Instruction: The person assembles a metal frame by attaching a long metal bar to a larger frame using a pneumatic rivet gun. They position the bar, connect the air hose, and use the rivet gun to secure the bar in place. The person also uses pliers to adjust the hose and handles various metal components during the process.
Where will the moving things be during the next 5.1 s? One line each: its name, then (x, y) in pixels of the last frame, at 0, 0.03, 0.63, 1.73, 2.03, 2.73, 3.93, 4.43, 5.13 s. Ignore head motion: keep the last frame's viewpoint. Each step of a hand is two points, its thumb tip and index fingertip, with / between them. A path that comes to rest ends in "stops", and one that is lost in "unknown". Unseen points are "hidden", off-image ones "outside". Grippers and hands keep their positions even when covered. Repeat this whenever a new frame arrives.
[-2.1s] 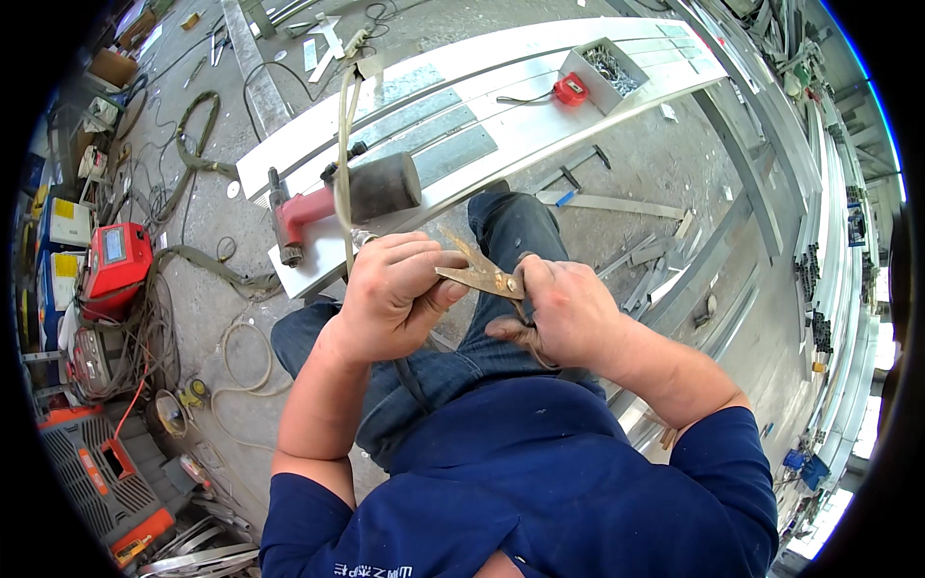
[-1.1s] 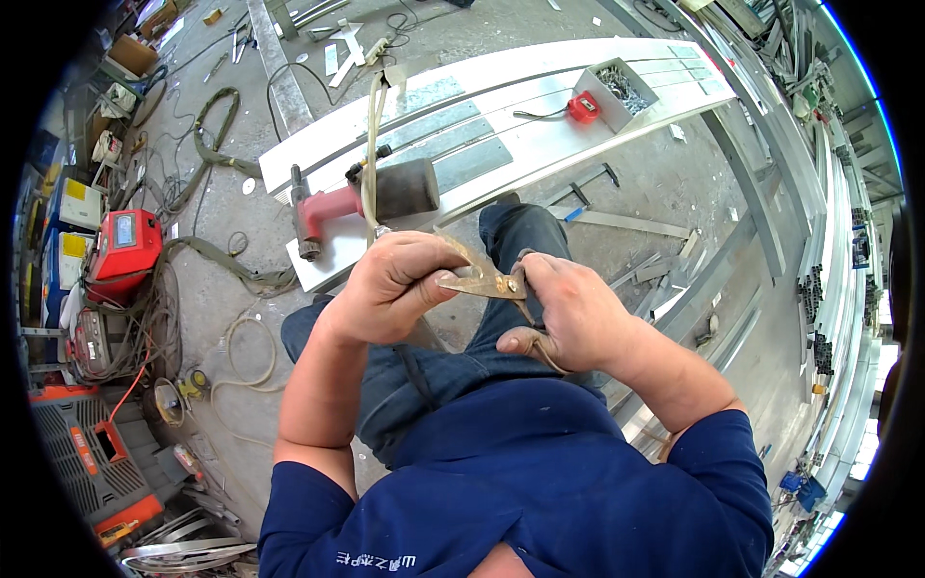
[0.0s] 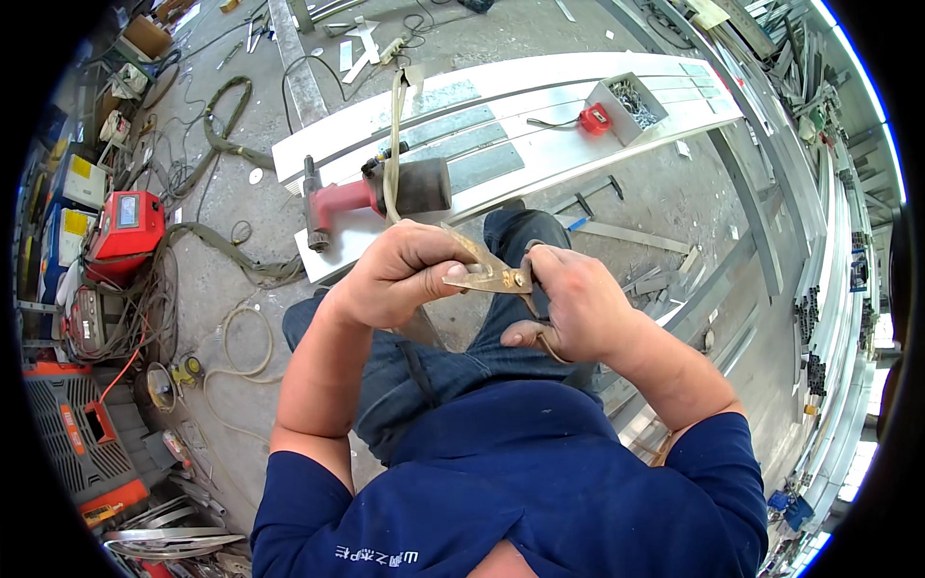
large metal scissors: (516, 280) (516, 281) (518, 280) (520, 266) (524, 268) (522, 276) (511, 271) (497, 281) (496, 276)
translucent air hose with metal coupling: (390, 188) (390, 188) (383, 191) (382, 187) (381, 190) (379, 190) (378, 186) (376, 187) (370, 182)
left hand: (466, 277)/(473, 275) (466, 278)/(472, 276) (465, 287)/(478, 280) (485, 258)/(483, 239) (481, 264)/(483, 245) (478, 285)/(484, 262) (468, 284)/(477, 263) (445, 290)/(466, 266) (419, 277)/(444, 256)
right hand: (497, 344)/(542, 282) (495, 347)/(540, 282) (492, 342)/(546, 290) (484, 328)/(536, 280) (492, 329)/(546, 286) (493, 339)/(550, 285) (490, 340)/(539, 275) (476, 347)/(524, 275) (471, 347)/(519, 266)

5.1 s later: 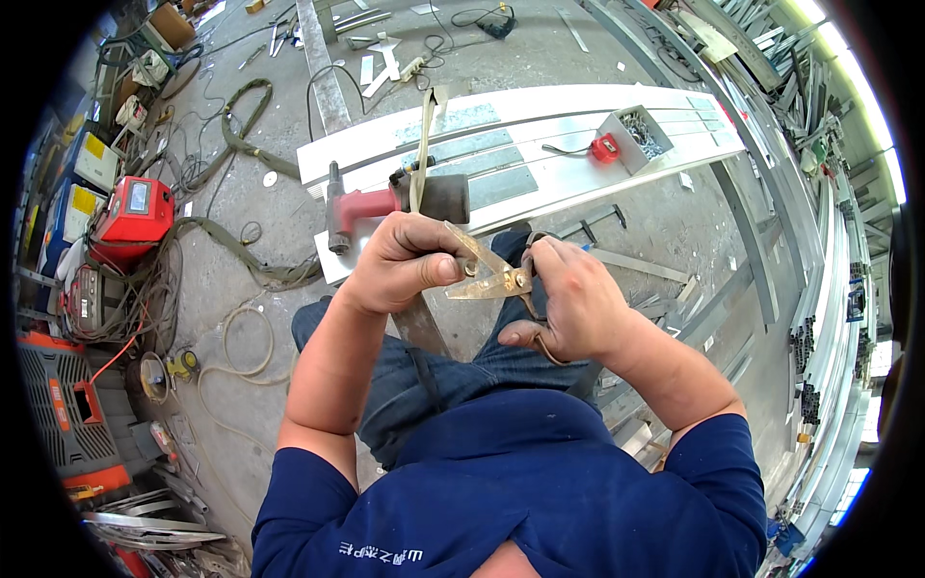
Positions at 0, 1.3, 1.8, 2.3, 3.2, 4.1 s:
large metal scissors: (517, 282) (528, 279) (527, 280) (576, 243) (574, 293) (606, 284)
translucent air hose with metal coupling: (415, 185) (416, 186) (415, 188) (412, 192) (431, 205) (455, 199)
left hand: (455, 273)/(474, 258) (485, 289)/(493, 265) (480, 294)/(488, 265) (466, 284)/(478, 268) (523, 277)/(528, 263) (537, 263)/(544, 256)
right hand: (492, 345)/(537, 274) (505, 344)/(559, 289) (508, 339)/(564, 293) (535, 308)/(584, 272) (520, 343)/(567, 299) (525, 330)/(573, 308)

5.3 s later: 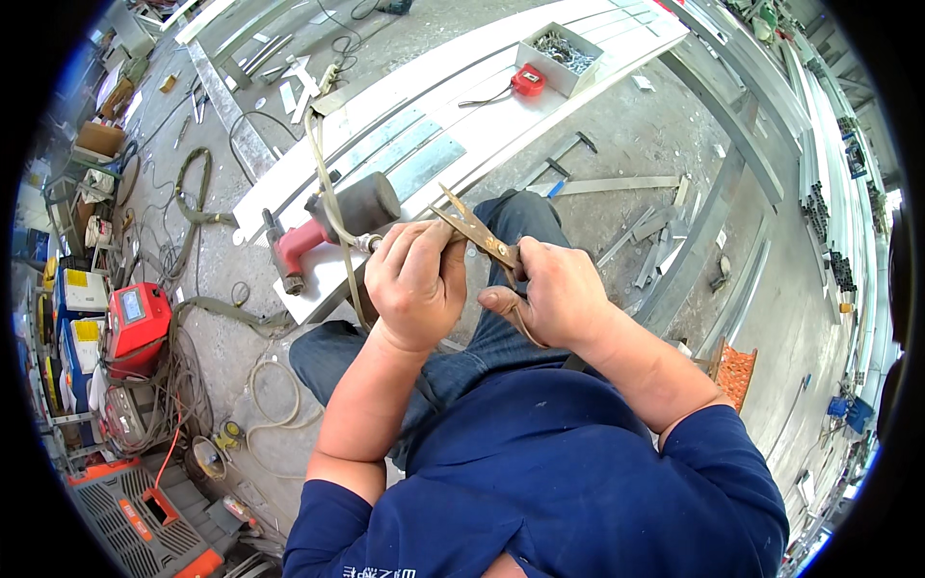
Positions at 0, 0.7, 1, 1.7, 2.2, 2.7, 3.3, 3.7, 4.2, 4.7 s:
large metal scissors: (504, 254) (510, 252) (505, 262) (545, 213) (480, 110) stops
translucent air hose with metal coupling: (334, 218) (333, 221) (330, 225) (321, 240) (320, 251) (319, 245) (299, 208) (336, 159) (429, 123) (431, 145)
red pneumatic rivet gun: (318, 231) (318, 231) (318, 231) (318, 231) (318, 231) (318, 231) (318, 231) (318, 231) (318, 231) (340, 216)
left hand: (458, 234)/(451, 226) (459, 237)/(450, 228) (455, 234)/(450, 224) (437, 274)/(436, 282) (423, 322)/(445, 328) (458, 287)/(438, 267) (368, 255)/(332, 241) (357, 222)/(327, 211) (440, 192)/(430, 167) (341, 157)/(333, 152)
right hand: (475, 304)/(528, 278) (488, 309)/(539, 280) (484, 302)/(524, 301) (511, 237)/(551, 226) (481, 128)/(508, 116) (422, 307)/(385, 287) (314, 133)/(306, 142) (356, 54)/(350, 62) (391, 24)/(386, 15) (415, 80)/(410, 70)

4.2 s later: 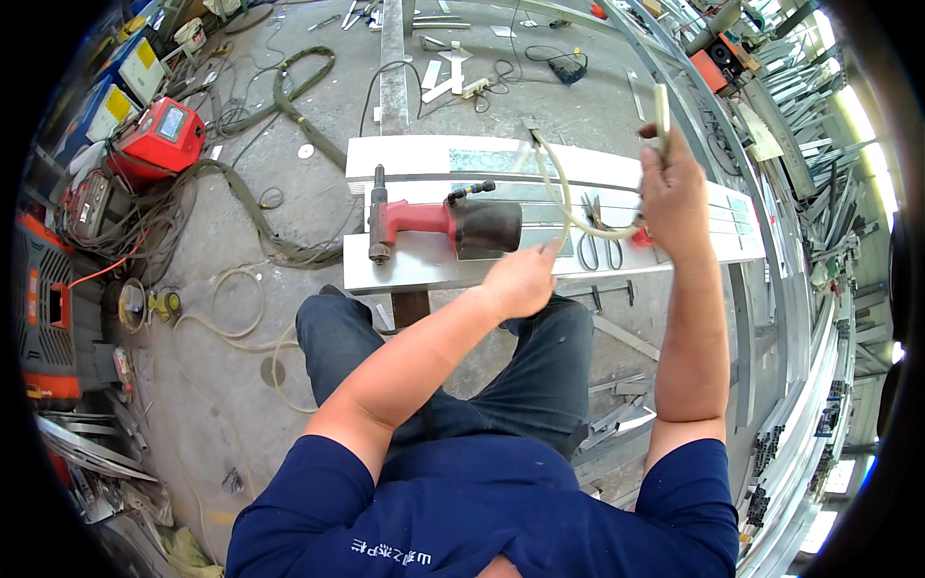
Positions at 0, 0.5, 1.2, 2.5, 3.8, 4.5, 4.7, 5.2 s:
translucent air hose with metal coupling: (593, 231) (584, 253) (583, 279) (592, 284) (585, 267) (603, 290) (604, 299) (482, 270)
red pneumatic rivet gun: (438, 218) (450, 227) (453, 230) (455, 233) (468, 216) (443, 216) stops
grey rectangular metal tube: (529, 126) (529, 126) (529, 126) (529, 126) (529, 126) (582, 144) stops
left hand: (546, 277)/(551, 252) (493, 186)/(485, 174) (489, 202)/(484, 192) (485, 211)/(489, 196) (507, 196)/(499, 174) (619, 159)/(625, 167) (621, 155)/(626, 174) (631, 282)/(613, 271)
right hand: (645, 155)/(642, 141) (617, 200)/(612, 184) (517, 196)/(509, 192) (506, 204)/(503, 208) (624, 170)/(643, 167) (655, 203)/(656, 214) (687, 225)/(676, 232) (637, 323)/(643, 305)

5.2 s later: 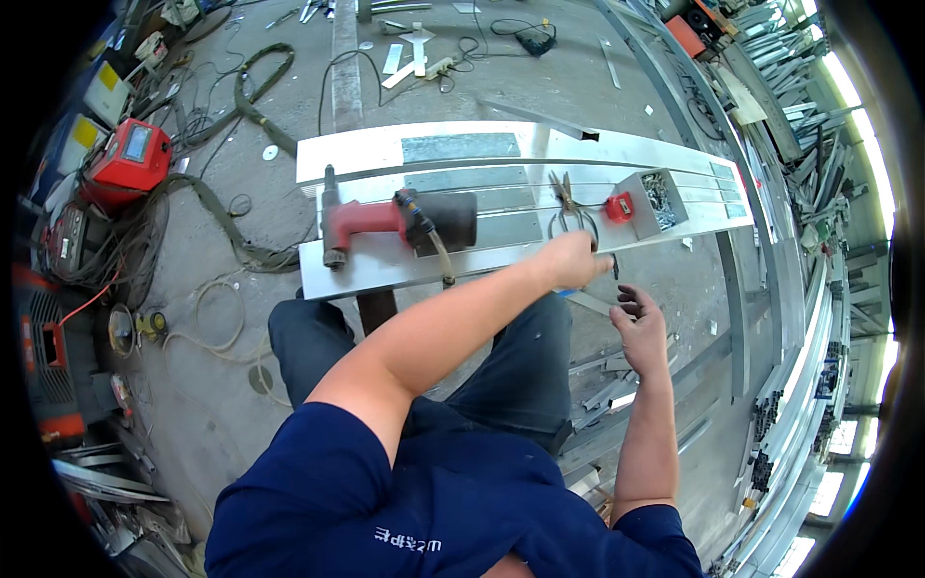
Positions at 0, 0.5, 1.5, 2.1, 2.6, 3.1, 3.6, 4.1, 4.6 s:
translucent air hose with metal coupling: (444, 264) (426, 289) (453, 299) (444, 299) (453, 301) (432, 314) (476, 331) (647, 357) (680, 383)
red pneumatic rivet gun: (392, 217) (396, 223) (395, 219) (393, 217) (393, 217) (396, 220) (457, 246) (865, 377) hidden
left hand: (605, 265)/(586, 253) (415, 241)/(425, 213) (408, 223)/(411, 196) (432, 312)/(429, 299) (449, 318)/(455, 301) (441, 316)/(438, 293) (441, 348)/(444, 307) (415, 341)/(421, 309) (427, 334)/(416, 320)
right hand: (614, 308)/(620, 288) (443, 272)/(441, 258) (426, 241)/(424, 244) (446, 231)/(428, 241) (446, 241)/(435, 244) (367, 234)/(364, 198) (434, 219)/(441, 178) unknown

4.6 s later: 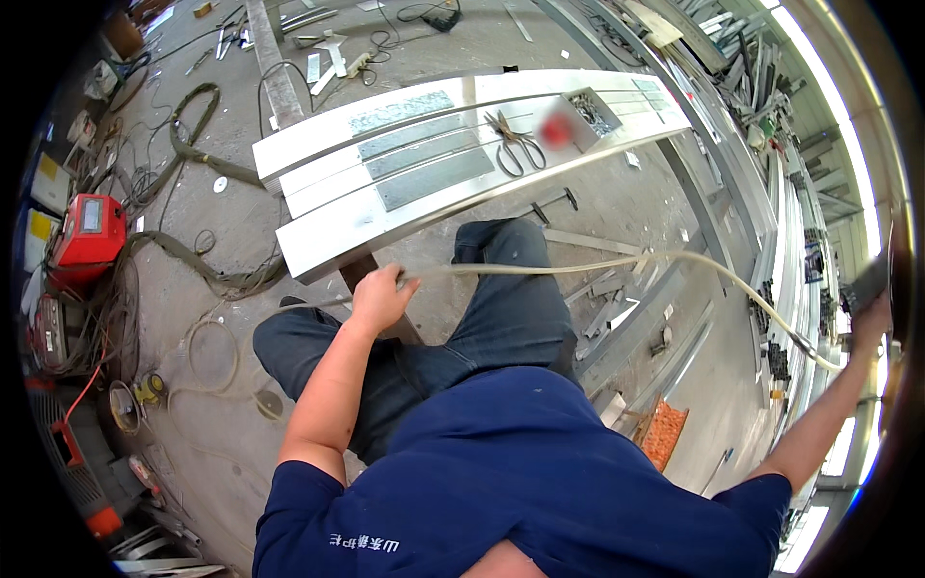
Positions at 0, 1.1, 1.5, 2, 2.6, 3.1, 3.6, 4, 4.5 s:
translucent air hose with metal coupling: (665, 256) (610, 324) (610, 324) (511, 316) (583, 290) (570, 289) (568, 287) (565, 288) (560, 290)
red pneumatic rivet gun: (872, 286) (619, 387) (635, 328) (574, 295) (594, 294) stops
left hand: (417, 282)/(403, 275) (631, 496)/(671, 478) (609, 375)/(631, 334) (590, 353)/(598, 327) (564, 349)/(584, 329) (561, 343)/(579, 337) (559, 341)/(575, 336) (557, 353)/(565, 335) (553, 352)/(556, 335)
right hand: (859, 305)/(885, 273) (631, 356)/(633, 358) (650, 284)/(658, 282) (562, 242)/(589, 232) (585, 245)/(607, 244) (580, 251)/(600, 253) unknown

